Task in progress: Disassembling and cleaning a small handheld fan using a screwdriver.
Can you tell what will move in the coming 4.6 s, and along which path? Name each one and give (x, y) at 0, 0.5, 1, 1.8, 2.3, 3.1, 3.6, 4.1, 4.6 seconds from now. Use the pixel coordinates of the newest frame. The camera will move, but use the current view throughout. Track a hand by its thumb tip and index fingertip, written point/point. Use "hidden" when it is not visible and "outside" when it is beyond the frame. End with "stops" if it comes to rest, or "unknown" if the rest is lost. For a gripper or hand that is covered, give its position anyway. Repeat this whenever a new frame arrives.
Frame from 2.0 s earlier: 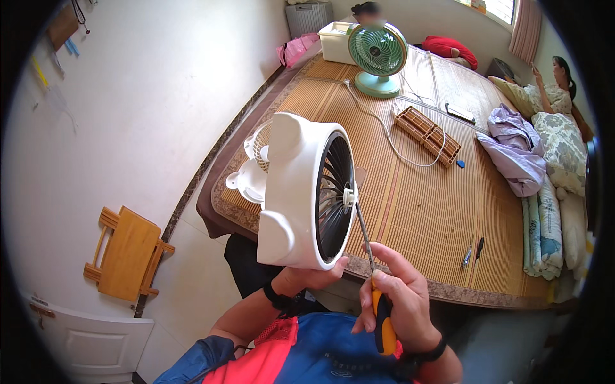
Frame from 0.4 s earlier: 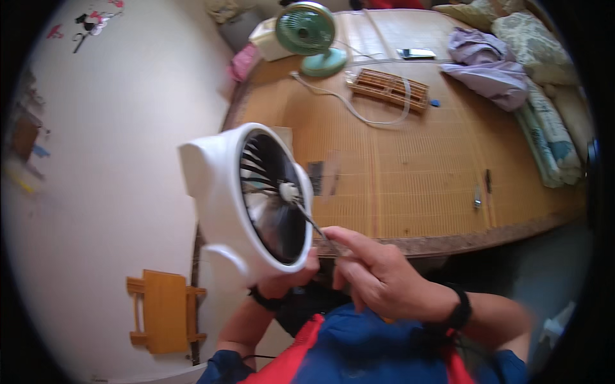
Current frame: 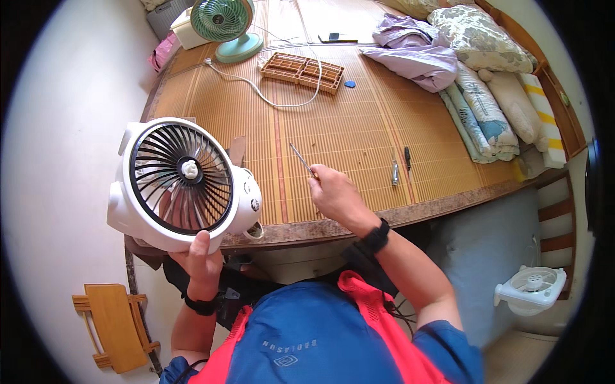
white bear-shaped fan front cover with black grille: (183, 180) (190, 184) (198, 185) (208, 209) hidden hidden hidden hidden hidden
metal tweezers: (394, 171) (394, 171) (364, 183) (258, 223) (266, 243) (264, 252) (265, 251) (262, 260) (266, 256)
left hand: (201, 236)/(168, 198) (196, 239)/(173, 202) (220, 246)/(201, 194) (272, 265)/(243, 229) unknown
right hand: (312, 181)/(314, 172) (354, 162)/(361, 154) (399, 164)/(405, 167) (274, 227)/(263, 228) (264, 234)/(265, 249) (254, 238)/(264, 245) (252, 232)/(258, 242) (251, 240)/(251, 244) (254, 240)/(263, 235)

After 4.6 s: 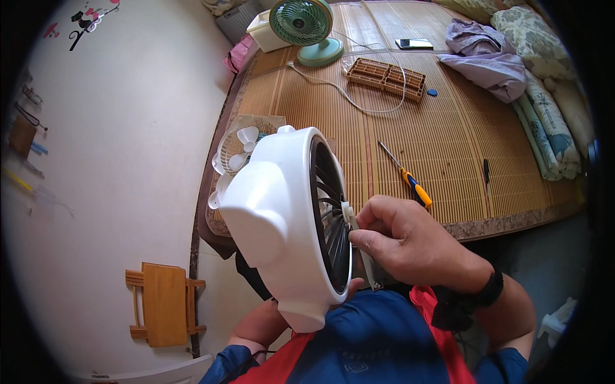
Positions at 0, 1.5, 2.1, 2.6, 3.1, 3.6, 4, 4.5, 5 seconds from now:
white bear-shaped fan front cover with black grille: hidden hidden (316, 190) (362, 196) (334, 236) (313, 254) (311, 252) (309, 244) (344, 206)
metal tweezers: (363, 252) (415, 234) hidden hidden (447, 173) stops
right hand: (352, 236)/(359, 232) (405, 211)/(410, 210) (423, 174)/(423, 160) (430, 210)/(413, 176) (409, 236)/(380, 218) (384, 250)/(351, 245) (379, 249)/(349, 245) (374, 243)/(358, 228) (416, 226)/(404, 204)

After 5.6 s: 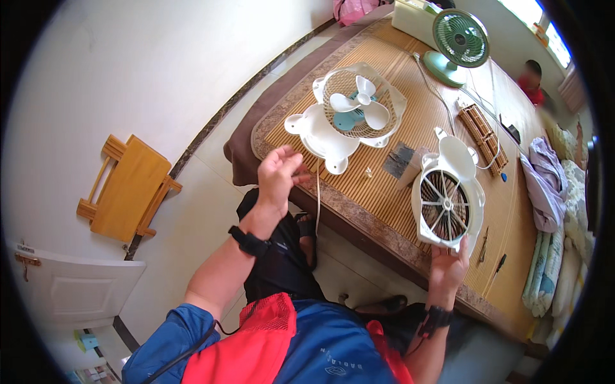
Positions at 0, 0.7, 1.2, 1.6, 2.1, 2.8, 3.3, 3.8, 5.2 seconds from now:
white bear-shaped fan front cover with black grille: (448, 197) (457, 163) stops
white fan rear housing with blue motor: (348, 115) (364, 157) (373, 184) (375, 188) (371, 207) (412, 219) (395, 219) (362, 194) (381, 194)
white three-blade fan propeller: (363, 100) (381, 140) (390, 168) (390, 174) (401, 208) hidden hidden (383, 205) (387, 204)
left hand: (298, 155)/(297, 148) (318, 198)/(320, 175) (334, 235)/(330, 206) (341, 244)/(333, 210) (311, 184)/(332, 175) (372, 257)/(386, 169) (384, 263)/(400, 174) (349, 230)/(351, 190) (364, 205)/(364, 166)
right hand: (467, 237)/(461, 226) (480, 196)/(474, 189) (402, 185)/(401, 161) (398, 185)/(385, 169) (407, 220)/(395, 206) (409, 231)/(411, 221) (390, 232)/(404, 210) (378, 214)/(386, 196) (379, 211)/(388, 194)

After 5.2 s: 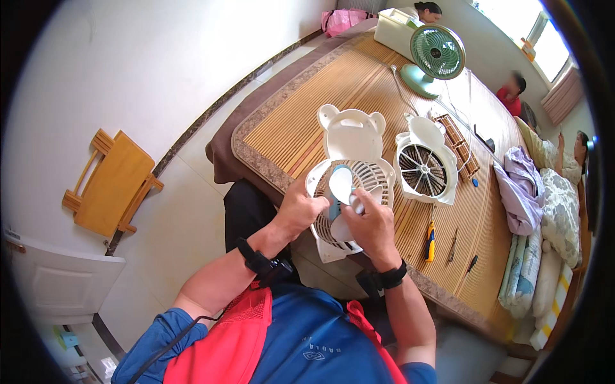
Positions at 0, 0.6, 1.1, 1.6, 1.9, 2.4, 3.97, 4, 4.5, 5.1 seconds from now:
white fan rear housing with blue motor: (348, 192) (360, 200) (368, 195) (361, 188) (360, 190) (364, 194) (354, 199) stops
white three-blade fan propeller: (354, 202) (363, 209) (370, 206) (372, 204) (369, 197) (359, 199) stops
left hand: (331, 200)/(333, 166) (343, 183)/(349, 172) (330, 171)/(333, 142) (361, 214)/(378, 189) (350, 200)/(371, 194) (358, 198)/(355, 189) (364, 187)/(358, 189) (364, 187)/(358, 190) (363, 186)/(360, 188) (374, 195)/(367, 191)
right hand: (345, 208)/(354, 192) (354, 214)/(362, 202) (361, 205)/(372, 195) (378, 216)/(382, 199) (392, 227)/(395, 227) (351, 245)/(360, 247) (385, 214)/(381, 209) (386, 215)/(382, 209) (384, 211)/(383, 208) (377, 209)/(378, 209)

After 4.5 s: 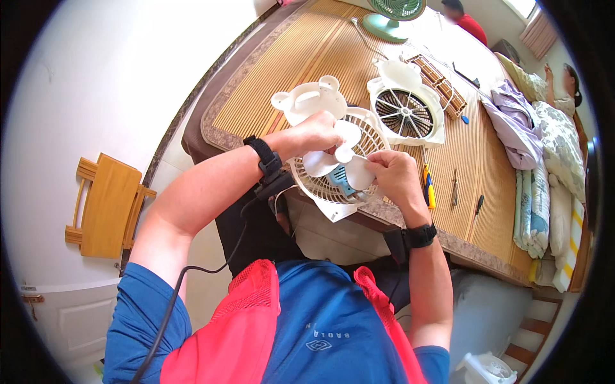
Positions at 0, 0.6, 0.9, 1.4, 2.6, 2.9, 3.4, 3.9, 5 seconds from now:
white three-blade fan propeller: (344, 154) (341, 156) (342, 157) (344, 155) (343, 155) (351, 162) (339, 164) (348, 161) (341, 166)
left hand: (342, 143)/(340, 146) (354, 150)/(348, 147) (352, 151)/(346, 148) (354, 145)/(355, 144) (352, 150)/(354, 143) (359, 154)/(360, 150) (344, 157)/(346, 150) (359, 159)/(345, 152) (351, 163)/(339, 157)
right hand: (368, 164)/(368, 161) (359, 163)/(362, 163) (368, 165)/(364, 165) (406, 153)/(396, 141) (427, 164)/(430, 145) (381, 163)/(380, 163) (355, 168)/(380, 105) (357, 163)/(394, 120) (351, 169)/(388, 154)

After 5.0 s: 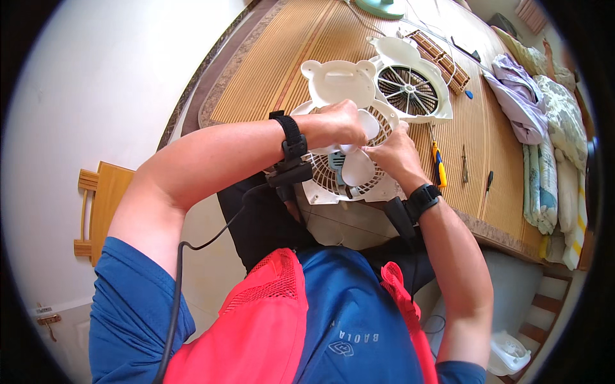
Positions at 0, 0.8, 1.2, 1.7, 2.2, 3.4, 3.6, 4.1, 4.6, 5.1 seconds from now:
white fan rear housing with blue motor: (346, 144) (341, 145) (343, 140) (343, 137) (335, 130) (347, 133) (350, 133) (370, 137) (370, 136) (354, 133)
white three-blade fan propeller: (350, 147) (327, 73) (225, 101) (251, 125) (253, 118) stops
left hand: (359, 142)/(346, 137) (338, 50)/(336, 46) (216, 106)/(216, 93) (278, 144)/(271, 110) (323, 162)/(302, 135) (330, 164)/(319, 128) (332, 173)/(328, 127) (346, 169)/(339, 129) (340, 171)/(340, 129) (342, 159)/(333, 123)
right hand: (360, 149)/(396, 131) (359, 150)/(393, 125) (386, 141)/(391, 134) (350, 152)/(357, 141) (352, 143)/(359, 143) (396, 158)/(397, 154) (382, 167)/(385, 156) (380, 161)/(381, 157) (383, 165)/(385, 160) (391, 163)/(389, 158)

